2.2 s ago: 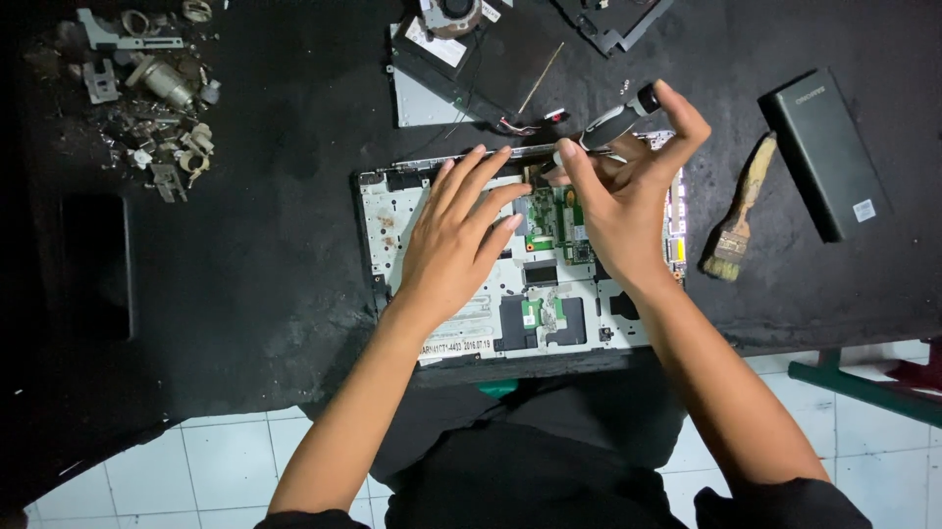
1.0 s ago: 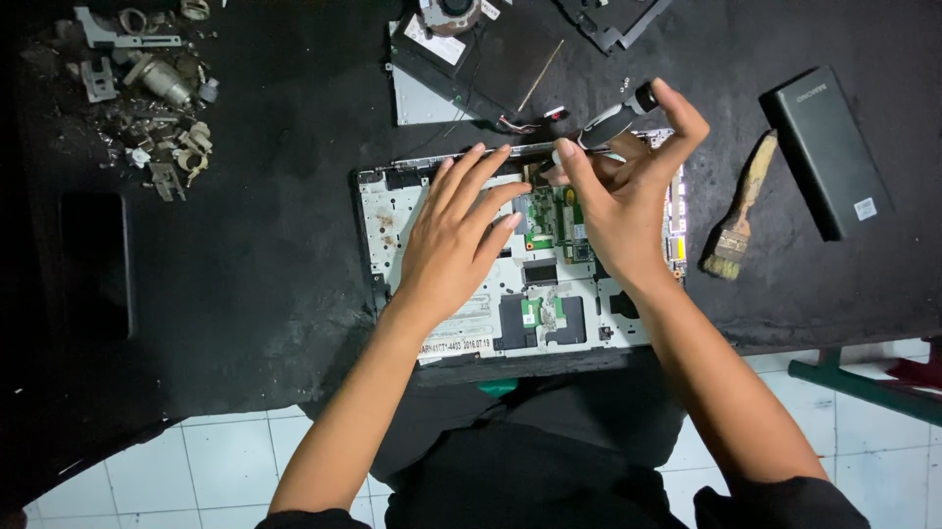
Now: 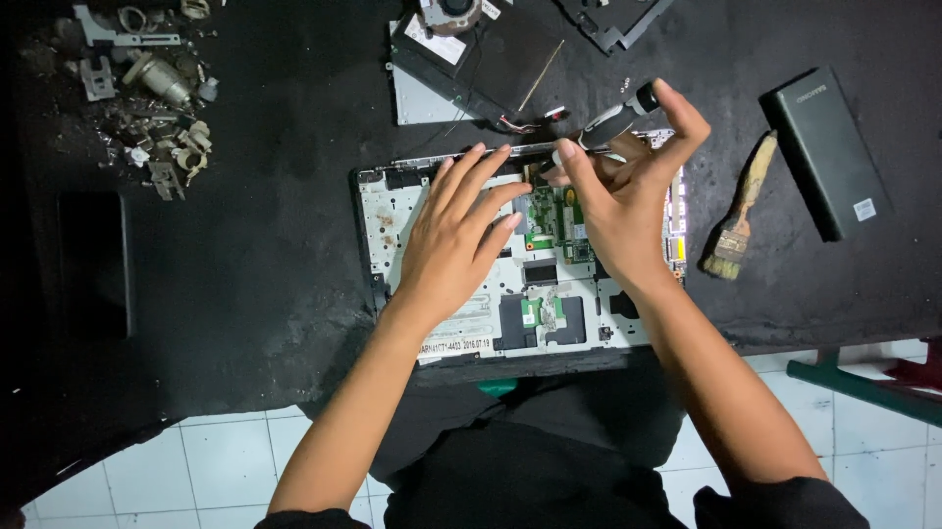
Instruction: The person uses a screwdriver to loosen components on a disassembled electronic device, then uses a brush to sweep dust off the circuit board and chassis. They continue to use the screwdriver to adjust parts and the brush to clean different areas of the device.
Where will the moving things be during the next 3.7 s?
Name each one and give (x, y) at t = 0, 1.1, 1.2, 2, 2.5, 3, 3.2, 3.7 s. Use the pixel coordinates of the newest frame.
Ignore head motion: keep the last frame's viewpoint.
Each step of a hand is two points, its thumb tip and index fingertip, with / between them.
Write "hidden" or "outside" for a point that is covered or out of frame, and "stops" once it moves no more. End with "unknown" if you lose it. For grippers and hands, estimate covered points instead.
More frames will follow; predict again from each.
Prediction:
black and gray screwdriver: (609, 123) (610, 123) (613, 122) (617, 120) (616, 121) (611, 123) (615, 124) (656, 124)
right hand: (569, 141)/(645, 96) (563, 143)/(641, 95) (567, 139)/(649, 93) (574, 137)/(653, 93) (574, 135)/(651, 90) (568, 139)/(644, 94) (573, 139)/(649, 95) (612, 126)/(713, 92)

